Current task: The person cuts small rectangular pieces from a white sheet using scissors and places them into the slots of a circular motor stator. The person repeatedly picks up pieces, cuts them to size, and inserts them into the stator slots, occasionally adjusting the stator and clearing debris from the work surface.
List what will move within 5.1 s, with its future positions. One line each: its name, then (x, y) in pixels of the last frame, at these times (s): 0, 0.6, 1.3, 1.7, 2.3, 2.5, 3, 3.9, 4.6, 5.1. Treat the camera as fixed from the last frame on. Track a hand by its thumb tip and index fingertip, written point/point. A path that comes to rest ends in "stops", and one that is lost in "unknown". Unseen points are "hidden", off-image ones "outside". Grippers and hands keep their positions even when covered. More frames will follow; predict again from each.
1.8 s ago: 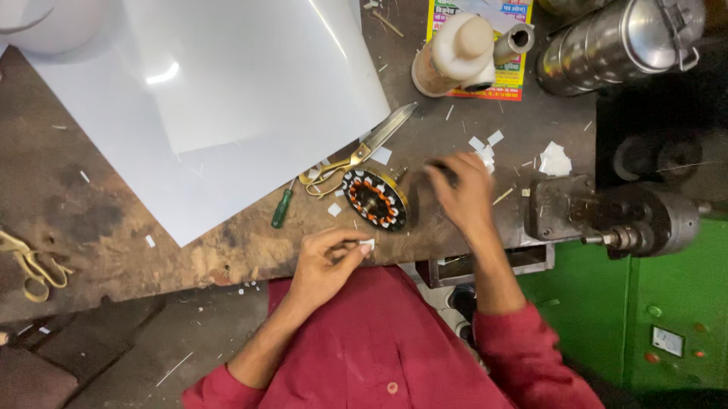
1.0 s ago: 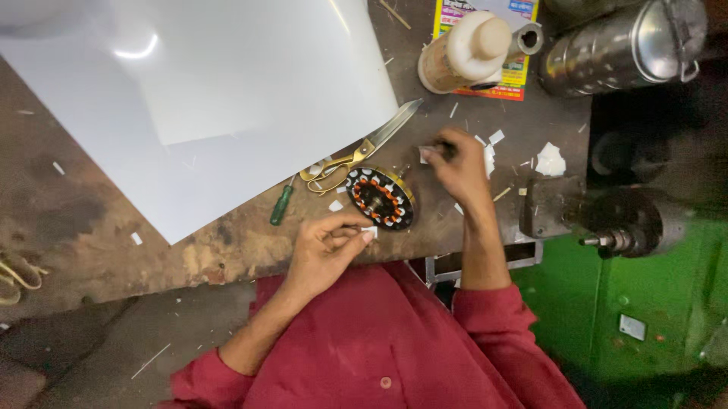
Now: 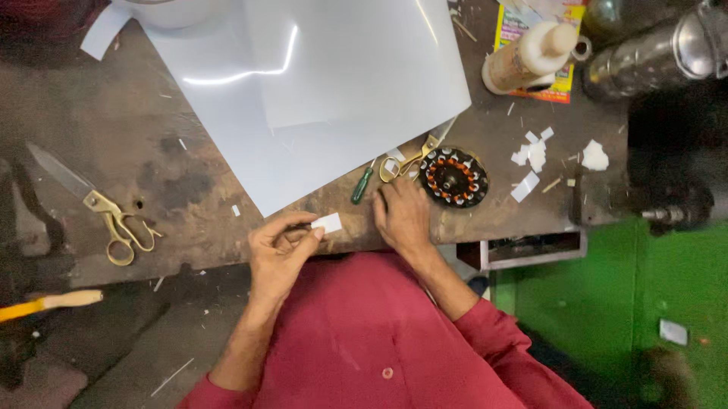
gold-handled scissors: (428, 145) (421, 168) (454, 212) (480, 192) (475, 187) (471, 188) (483, 210) (467, 252) (491, 208) (487, 185)
small folded white piece: (317, 226) (323, 221) (372, 228) (413, 231) (431, 233) (430, 232) (433, 230) (482, 208) (517, 159) hidden
white rectangular piece: (329, 223) (332, 222) (383, 230) (444, 227) (453, 230) (449, 231) (448, 231) (498, 210) (486, 214) (479, 215)
left hand: (319, 234)/(315, 216) (323, 229)/(324, 214) (370, 233)/(375, 218) (413, 233)/(419, 222) (428, 238)/(427, 223) (430, 237)/(429, 226) (434, 238)/(432, 222) (479, 215)/(480, 200) (521, 167)/(516, 154) (459, 197)/(464, 174)
right hand: (376, 194)/(383, 183) (409, 184)/(417, 180) (413, 260)/(424, 243) (449, 231)/(466, 218) (458, 232)/(471, 217) (454, 234)/(467, 218) (491, 254)/(472, 242) (469, 292)/(472, 280) (487, 236)/(503, 234) (478, 218)/(480, 212)

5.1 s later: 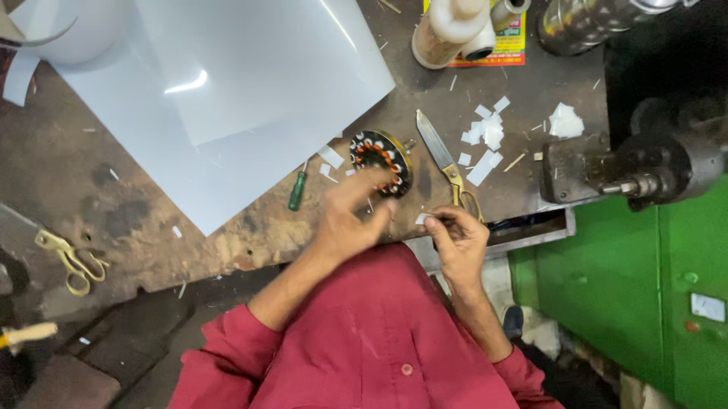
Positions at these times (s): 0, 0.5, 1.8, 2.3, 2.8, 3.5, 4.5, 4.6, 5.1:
round motor stator with copper windings: (380, 161) (402, 175) (404, 172) (405, 169) (405, 168) (411, 174) (420, 162) (419, 158) (418, 168)
left hand: (387, 205)/(389, 178) (387, 187)/(397, 146) (403, 185)/(400, 166) (406, 184)/(399, 158) (402, 184)/(403, 152) (405, 189)/(408, 148) (406, 177)/(413, 149) (406, 173)/(411, 145) (411, 187)/(416, 153)
right hand: (426, 221)/(428, 213) (431, 216)/(436, 214) (424, 178)/(428, 175) (406, 167)/(409, 162) (405, 174)/(414, 172) (430, 180)/(448, 151) (425, 166)/(458, 148) stops

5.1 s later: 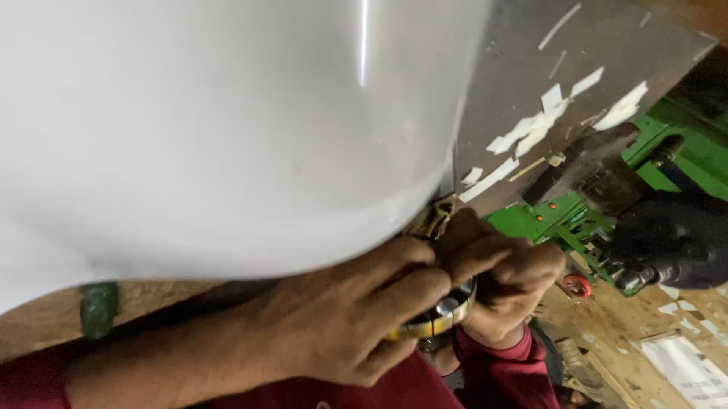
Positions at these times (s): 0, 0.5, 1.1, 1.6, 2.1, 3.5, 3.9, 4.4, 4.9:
round motor stator with copper windings: (438, 314) (441, 310) (426, 313) (397, 298) (409, 322) (401, 339) (400, 343) (403, 341) (396, 316)
small white slot liner: hidden hidden hidden hidden hidden hidden hidden (461, 256) (437, 316)
left hand: (415, 341)/(443, 286) (440, 340)/(461, 305) (413, 319)/(456, 292) (398, 304)/(408, 280) (402, 318)/(445, 304) (409, 340)/(430, 325) (419, 341)/(415, 324) (416, 334)/(413, 327) (398, 311)/(413, 305)
right hand: (440, 300)/(508, 269) (440, 307)/(466, 316) (457, 286)/(475, 275) (496, 255)/(506, 247) (453, 272)/(480, 255) (413, 306)/(422, 300) (499, 233)/(533, 212) (443, 259)/(461, 250) (425, 321)/(438, 307)

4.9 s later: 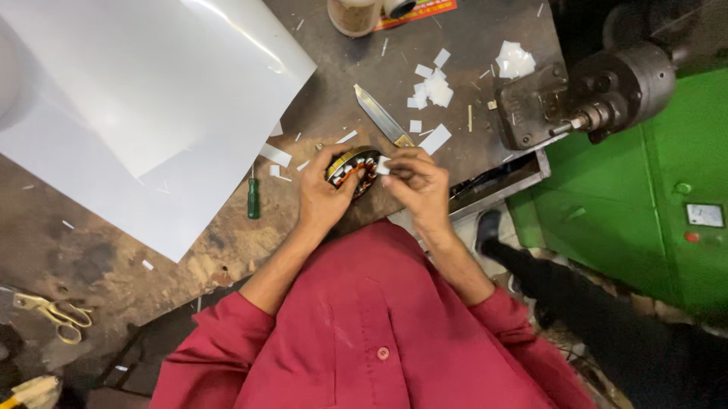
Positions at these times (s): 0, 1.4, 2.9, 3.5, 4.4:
round motor stator with copper windings: (354, 169) (344, 157) stops
small white slot liner: (383, 166) (360, 152) (468, 116) stops
right hand: (387, 180)/(389, 166) (361, 158)/(362, 153) (468, 109)/(472, 100) (443, 103)/(452, 83) (430, 116)/(434, 102)

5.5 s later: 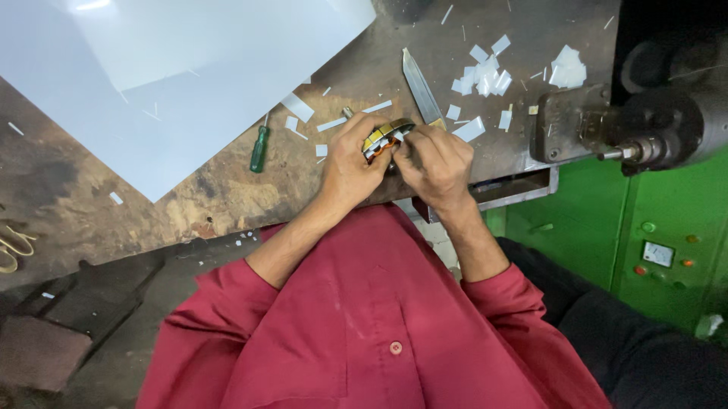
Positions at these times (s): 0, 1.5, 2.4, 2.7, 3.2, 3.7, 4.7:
round motor stator with copper windings: (388, 137) (373, 163) (350, 128) stops
small folded white piece: (398, 136) (446, 126) (418, 220) (416, 222) (393, 215) (301, 239) (265, 179)
left hand: (388, 146)/(389, 125) (368, 170)/(356, 125) (418, 217)/(420, 214) (411, 222)/(404, 222) (400, 224)/(397, 217) (322, 242)/(317, 237) (275, 181)/(277, 169)
right hand: (404, 144)/(411, 137) (456, 128)/(456, 120) (416, 219)/(412, 212) (489, 133)/(503, 124) (475, 127)/(498, 115) (350, 97)/(339, 82) (400, 75)/(399, 71)

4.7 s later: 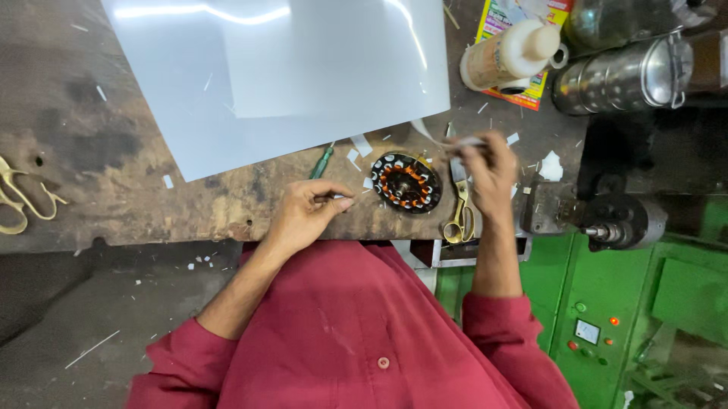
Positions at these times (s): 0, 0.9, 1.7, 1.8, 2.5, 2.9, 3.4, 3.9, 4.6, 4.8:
small folded white piece: (339, 198) hidden (439, 200) (438, 200) (437, 197) (414, 182) (288, 176) (329, 181) (364, 217) (354, 227)
long white strip: (446, 139) (648, 218) (592, 221) (589, 222) (572, 215) (543, 188) (524, 106) stops
short white strip: (362, 144) (362, 144) (362, 144) (362, 144) (362, 144) (362, 144) (362, 144) (388, 169) (393, 187) (386, 210)
left hand: (349, 201)/(352, 192) (443, 239)/(446, 231) (434, 203)/(440, 190) (434, 204)/(441, 192) (433, 200)/(435, 189) (408, 189)/(410, 170) (289, 180)/(284, 167) (327, 183)/(326, 173) (362, 217)/(361, 210) (355, 229)/(353, 219)
right hand: (472, 145)/(468, 142) (561, 207)/(549, 190) (524, 197)/(513, 191) (522, 198)/(511, 192) (520, 204)/(508, 199) (500, 175)/(493, 174) (372, 178)/(375, 154) (362, 220)/(381, 184) (367, 238)/(384, 204) (392, 238)/(392, 223)

